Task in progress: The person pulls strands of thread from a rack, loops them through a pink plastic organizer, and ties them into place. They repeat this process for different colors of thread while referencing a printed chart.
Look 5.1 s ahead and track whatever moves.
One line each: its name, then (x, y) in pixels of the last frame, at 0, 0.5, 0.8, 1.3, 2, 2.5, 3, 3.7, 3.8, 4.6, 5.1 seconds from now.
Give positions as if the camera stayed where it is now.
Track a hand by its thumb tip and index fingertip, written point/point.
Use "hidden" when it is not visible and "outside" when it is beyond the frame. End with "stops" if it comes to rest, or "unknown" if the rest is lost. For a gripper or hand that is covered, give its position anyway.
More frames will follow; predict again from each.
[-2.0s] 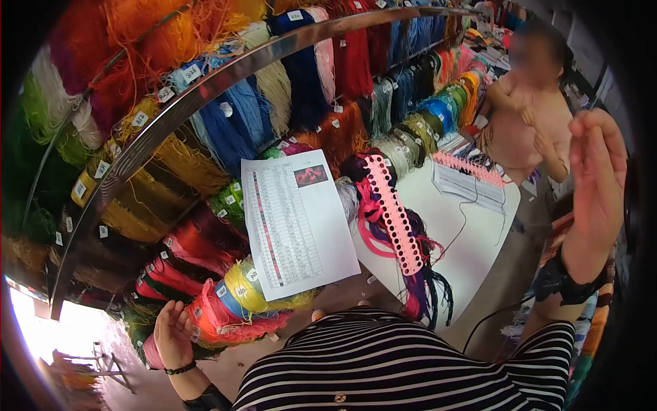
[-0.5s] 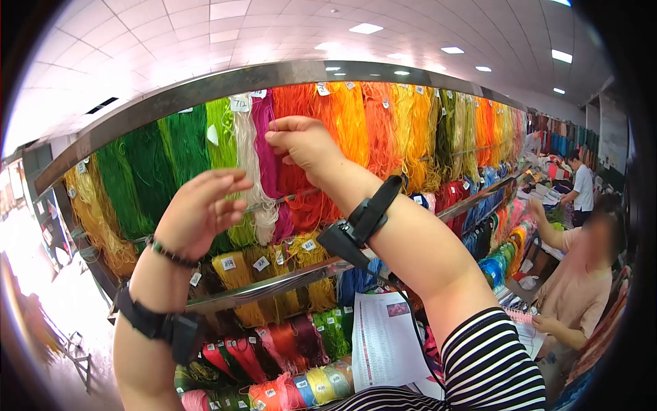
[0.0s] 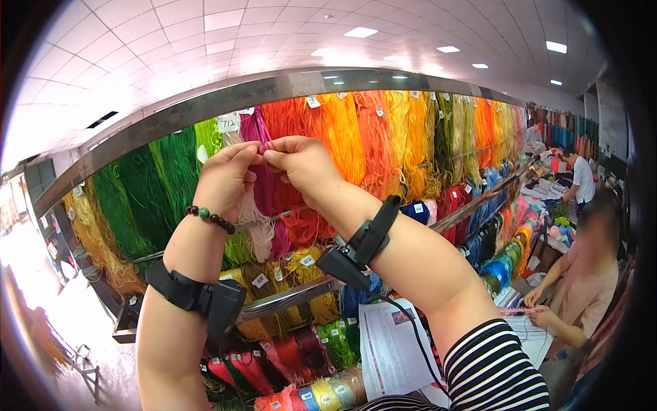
magenta thread strands: (263, 147) (265, 147) (264, 150) (270, 132) (257, 183) (172, 249) (182, 318) outside outside (235, 391) (264, 300)
left hand: (252, 148)/(259, 146) (260, 143)/(263, 144) (259, 146)/(264, 147) (253, 149)/(257, 154) (230, 133)/(242, 135) (156, 379)/(159, 382) unknown
right hand: (266, 151)/(263, 152) (268, 149)/(265, 157) (267, 150)/(265, 156) (277, 147)/(274, 153) (267, 192)/(267, 192) (257, 163)/(261, 156) unknown

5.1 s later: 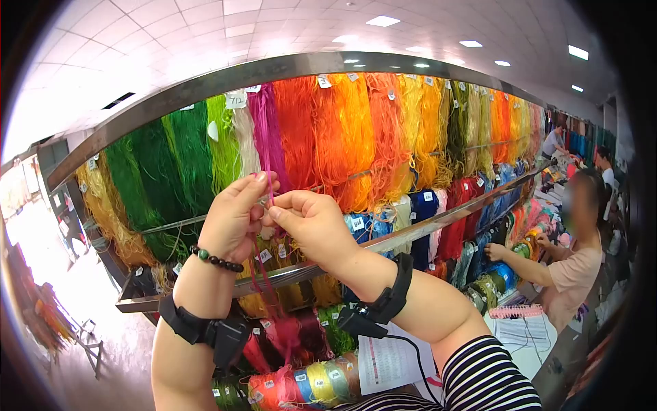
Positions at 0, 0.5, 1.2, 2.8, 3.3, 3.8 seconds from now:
magenta thread strands: (262, 272) (268, 271) (270, 271) hidden (210, 399) (228, 340)
right hand: (273, 209)/(267, 211) (290, 198)/(279, 207) (298, 196)/(288, 205) unknown

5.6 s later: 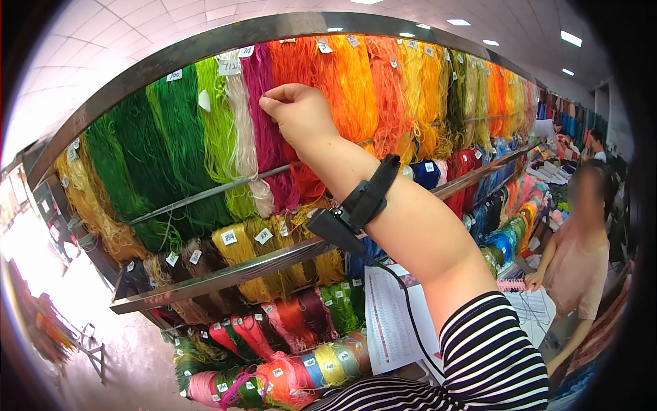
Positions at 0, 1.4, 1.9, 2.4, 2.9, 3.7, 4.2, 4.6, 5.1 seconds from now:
magenta thread strands: (234, 388) (273, 292) outside outside hidden outside hidden outside outside
left hand: (142, 408)/outside (272, 321)/(283, 324) outside unknown
right hand: (264, 100)/(265, 100) (339, 355)/(336, 342) (415, 379)/(410, 377) outside outside outside unknown

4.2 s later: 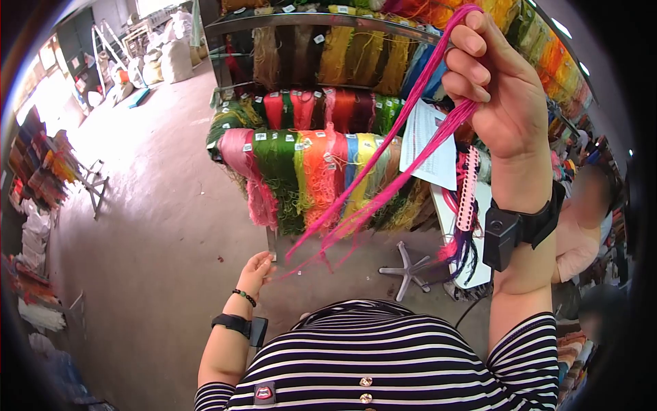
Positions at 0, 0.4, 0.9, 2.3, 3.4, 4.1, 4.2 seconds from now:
magenta thread strands: (426, 134) (375, 215) (390, 248) (529, 249) (472, 176) stops
left hand: (268, 261)/(269, 256) (324, 223)/(333, 220) (405, 233)/(404, 244) (470, 185)/(472, 189) (470, 178)/(467, 172) stops
right hand: (488, 23)/(472, 23) (370, 223)/(371, 224) (423, 232)/(424, 232) (568, 204)/(567, 202) (476, 175)/(473, 184) stops

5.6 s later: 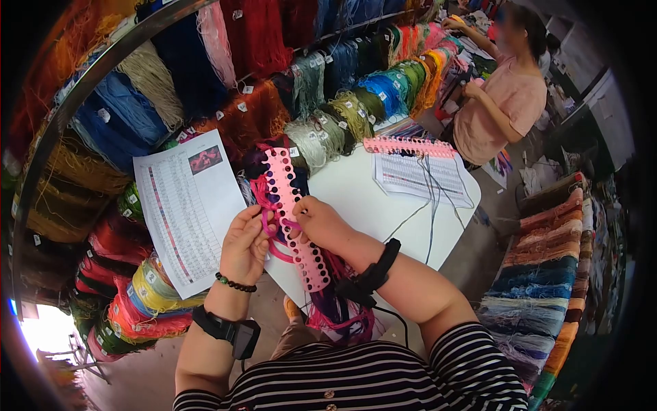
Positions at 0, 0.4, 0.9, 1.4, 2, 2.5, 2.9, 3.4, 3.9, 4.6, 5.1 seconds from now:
magenta thread strands: (273, 219) (284, 224) (266, 219) (263, 223) (275, 225) (299, 248) (302, 260) (298, 287) (333, 360) (308, 351) (300, 331)
pink plastic thread organizer with threads: (296, 219) (294, 218) (296, 219) (295, 219) (296, 218) (310, 251) (328, 244) (452, 271) (370, 371) (353, 343) (346, 330)
left hand: (255, 222)/(257, 208) (274, 227)/(269, 201) (261, 228)/(250, 201) (255, 230)/(243, 205) (266, 226)/(265, 199) (305, 263)/(298, 216) (260, 253)/(259, 235) (187, 310)/(193, 311) (324, 363)/(336, 343) (296, 360)/(320, 347) (284, 337)/(307, 333)
right hand: (299, 217)/(296, 214) (300, 214)/(298, 215) (299, 213)/(296, 214) (300, 215)/(297, 214) (300, 216)/(298, 215) (305, 233)/(306, 230) (336, 233)/(337, 225) (458, 255)/(456, 241) (382, 347)/(372, 336) (358, 316)/(358, 309) (351, 300)/(353, 298)

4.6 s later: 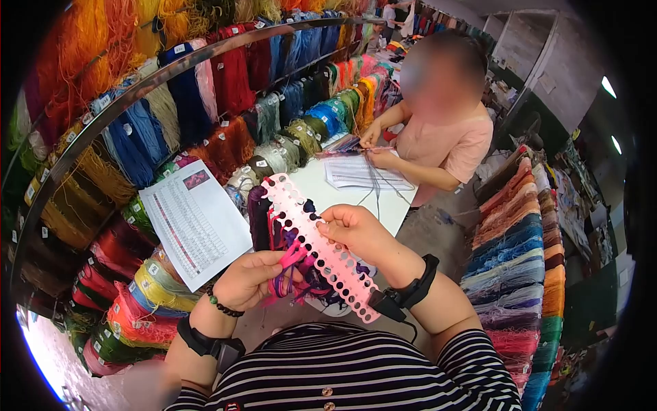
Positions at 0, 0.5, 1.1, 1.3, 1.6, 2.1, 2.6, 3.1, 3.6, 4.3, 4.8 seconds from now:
magenta thread strands: (289, 259) (282, 252) (283, 248) (283, 249) (282, 244) (276, 242) (282, 243) (281, 243) (275, 241) (282, 263) (256, 236)
pink plastic thread organizer with threads: (320, 248) (314, 242) (312, 238) (312, 237) (303, 238) (299, 230) (305, 233) (307, 231) (303, 227) (316, 248) (275, 210)
left hand: (282, 265)/(298, 259) (272, 257)/(287, 254) (273, 253)/(285, 254) (275, 255)/(284, 250) (284, 244)/(285, 250) (276, 240)/(282, 246) (276, 243)/(289, 247) (276, 247)/(290, 246) (282, 248)/(287, 254) (157, 283)/(164, 280) (160, 285)/(166, 282)
right hand: (319, 227)/(320, 230) (313, 221)/(316, 225) (312, 217)/(313, 222) (311, 217)/(313, 221) (301, 218)/(303, 222) (303, 233)/(323, 235) (306, 232)/(323, 234) (307, 229)/(322, 232) (306, 228)/(322, 232) (315, 244)/(317, 247) (276, 209)/(275, 210)

